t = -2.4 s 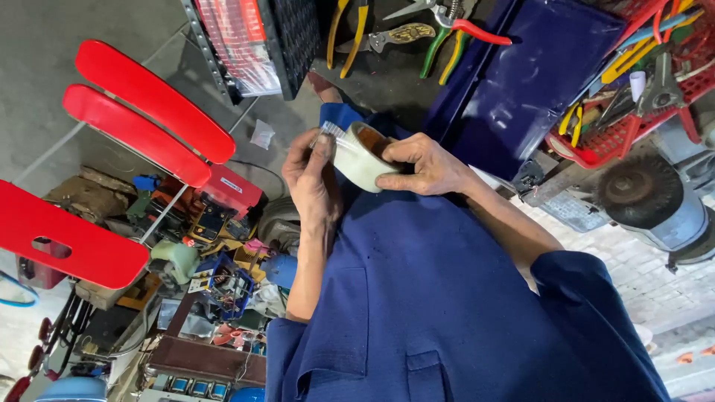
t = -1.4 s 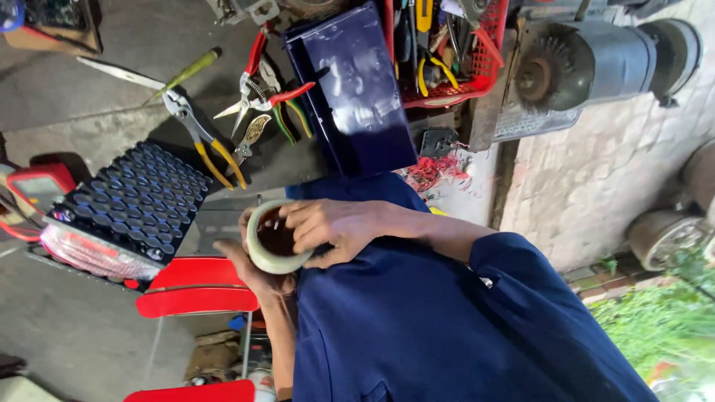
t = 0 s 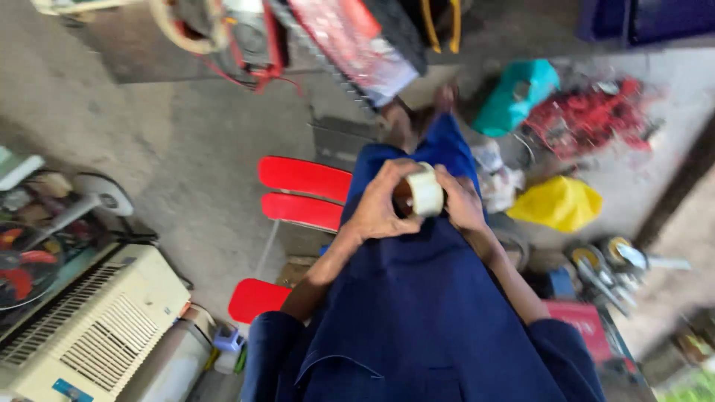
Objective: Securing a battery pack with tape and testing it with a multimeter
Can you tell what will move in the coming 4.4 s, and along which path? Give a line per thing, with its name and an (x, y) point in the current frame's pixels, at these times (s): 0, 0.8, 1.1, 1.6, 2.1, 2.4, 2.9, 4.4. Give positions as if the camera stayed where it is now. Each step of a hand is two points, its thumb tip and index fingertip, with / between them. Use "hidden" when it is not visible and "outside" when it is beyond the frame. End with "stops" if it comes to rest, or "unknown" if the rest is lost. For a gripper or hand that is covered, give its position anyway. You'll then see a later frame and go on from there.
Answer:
roll of clear tape with orange core: (418, 192) (165, 13) (115, 77) (156, 8) outside stops
battery pack with red and black leads: (352, 47) (352, 47) (352, 47) (352, 47) (352, 47) (352, 47) (362, 28) hidden
red and black multimeter probes: hidden outside outside (256, 85) (317, 118) (413, 167) (413, 70) (347, 117)
left hand: (419, 219)/(421, 167) (186, 32)/outside (134, 94)/(73, 43) (186, 53)/outside (203, 43)/outside (325, 130)/(296, 62) (386, 78)/outside unknown
right hand: (429, 168)/(423, 182) (263, 130)/(269, 116) (169, 3)/outside (251, 102)/(257, 79) (309, 129)/(321, 132) (362, 143)/(386, 166) (350, 87)/(422, 43) (335, 116)/(352, 106)

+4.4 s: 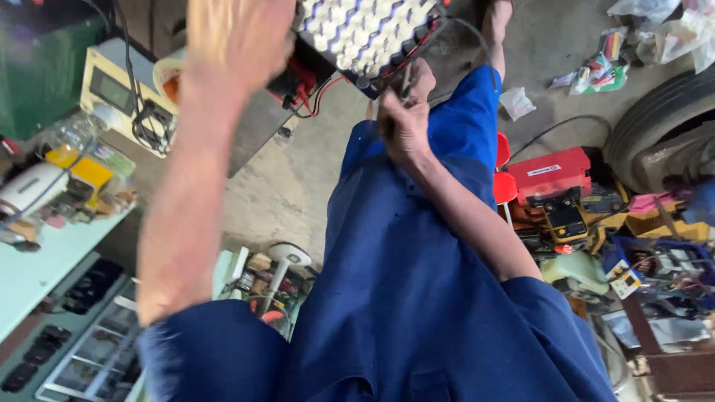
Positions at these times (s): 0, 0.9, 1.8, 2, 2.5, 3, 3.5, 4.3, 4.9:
battery pack with red and black leads: hidden (373, 38) (373, 38) (373, 38) (373, 38) (373, 38) (373, 38) (379, 45) (394, 48)
red and black multimeter probes: (400, 89) (489, 95) (482, 91) (486, 93) (476, 88) (476, 89) (472, 91) (477, 89) (465, 66)
right hand: (385, 98)/(402, 73) (481, 106)/(469, 106) (476, 104)/(464, 106) (483, 103)/(469, 103) (470, 98)/(460, 103) (468, 100)/(458, 103) (467, 102)/(456, 105) (470, 97)/(460, 100) (461, 55)/(468, 55)

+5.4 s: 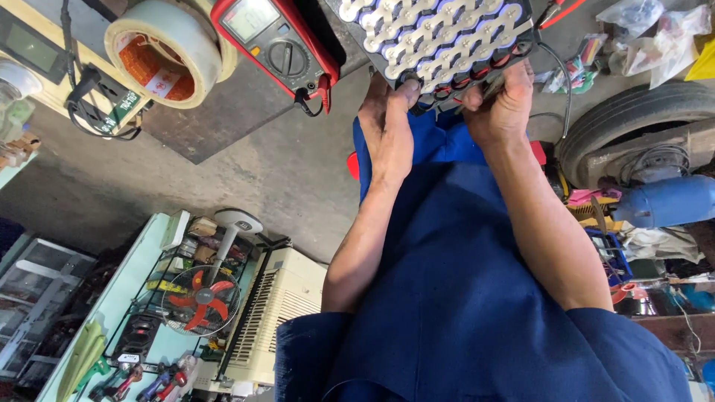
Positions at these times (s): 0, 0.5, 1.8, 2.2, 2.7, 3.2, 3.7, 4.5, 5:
battery pack with red and black leads: (433, 40) (429, 33) (378, 9) (363, 30) outside (332, 4) (395, 38) (377, 61) (384, 69)
red and black multimeter probes: (505, 74) (511, 69) (538, 204) (435, 260) (640, 55) (483, 87) (487, 79) (500, 82) (510, 82)
left hand: (409, 91)/(409, 61) (416, 106)/(400, 63) (399, 121)/(414, 94) (397, 166)/(397, 153) (335, 134)/(233, 106) (324, 162)/(283, 121) (354, 163)/(334, 150) (347, 181)/(318, 156) (360, 194)/(317, 190)
right hand: (499, 52)/(492, 54) (511, 46)/(502, 53) (480, 140)/(519, 141) (425, 212)/(439, 162) (555, 52)/(563, 102) (447, 104)/(437, 89) (433, 122)/(430, 77) (437, 124)/(432, 86) (452, 124)/(451, 113)

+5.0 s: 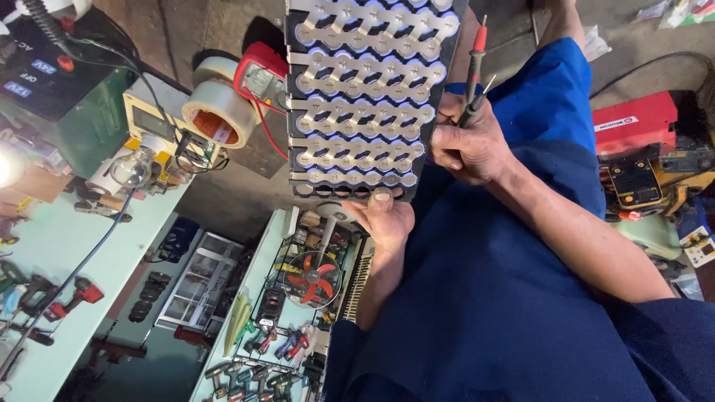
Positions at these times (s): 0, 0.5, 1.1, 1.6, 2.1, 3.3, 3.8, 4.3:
battery pack with red and black leads: (366, 89) (363, 87) (370, 85) (291, 103) (285, 80) (335, 22) (387, 21) (380, 32)
red and black multimeter probes: (474, 83) (477, 84) (512, 87) (416, 65) (477, 153) (470, 6) outside outside
left hand: (387, 193)/(348, 193) (387, 194)/(338, 202) (387, 191)/(344, 189) (361, 172)/(281, 182) (382, 146)/(306, 161) (407, 93)/(380, 90) (345, 123)/(345, 103) (371, 112)/(354, 105)
right hand: (420, 134)/(420, 122) (420, 132)/(424, 121) (429, 135)/(442, 83) (365, 107)/(356, 72) (397, 192)/(415, 105) (404, 84)/(410, 7) (457, 73)/outside (465, 73)/outside

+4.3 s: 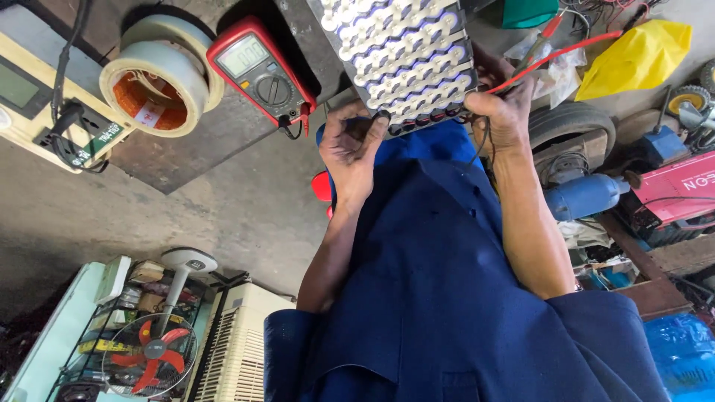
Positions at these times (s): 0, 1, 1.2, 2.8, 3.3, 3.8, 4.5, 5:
battery pack with red and black leads: (402, 56) (408, 64) (404, 60) (408, 61) (408, 61) (413, 70) stops
red and black multimeter probes: (530, 56) (543, 57) (544, 63) (564, 143) (531, 153) (562, 190) (502, 157) (520, 99)
left hand: (382, 122)/(366, 113) (386, 131)/(372, 113) (385, 129)/(373, 112) (431, 135)/(441, 138) (426, 134)/(439, 112) (435, 132)/(437, 107) (436, 126)/(439, 112) (448, 145)/(431, 107)
right hand: (467, 102)/(468, 48) (474, 104)/(475, 53) (471, 107)/(481, 49) (490, 138)/(502, 139) (476, 155)/(482, 149) (489, 188)/(523, 163) (457, 177)/(471, 141) (471, 108)/(493, 83)

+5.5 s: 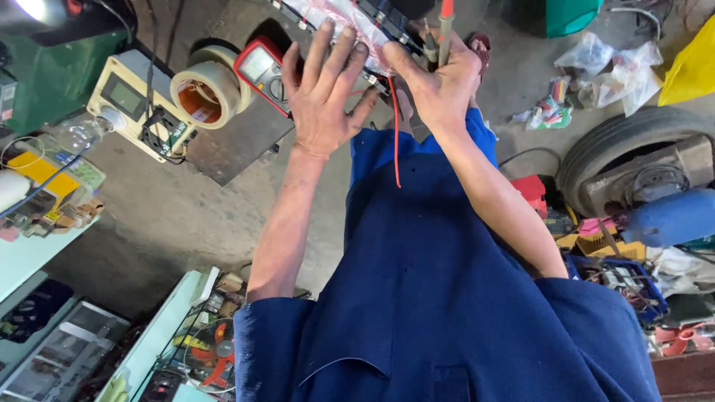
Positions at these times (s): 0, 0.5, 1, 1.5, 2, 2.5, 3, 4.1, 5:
battery pack with red and black leads: (352, 29) (330, 7) (347, 27) (367, 32) (336, 14) (350, 22) (371, 48) hidden hidden
red and black multimeter probes: (439, 38) (438, 23) (426, 16) (432, 29) (442, 48) (444, 40) (470, 41) (472, 133) (427, 135)
left hand: (378, 91)/(364, 47) (375, 93)/(364, 29) (331, 24)/outside (377, 72)/(375, 24) (382, 89)/(377, 28) (375, 86)/(370, 24) (351, 79)/(323, 49) (401, 126)/(387, 110) (377, 136)/(372, 123)
right hand: (390, 45)/(407, 39) (392, 44)/(413, 56) (385, 32)/(419, 57) (401, 38)/(431, 63) (403, 51)/(420, 40) (404, 53)/(416, 43) (435, 47)/(449, 44) (467, 148)/(459, 147) (417, 145)/(418, 150)

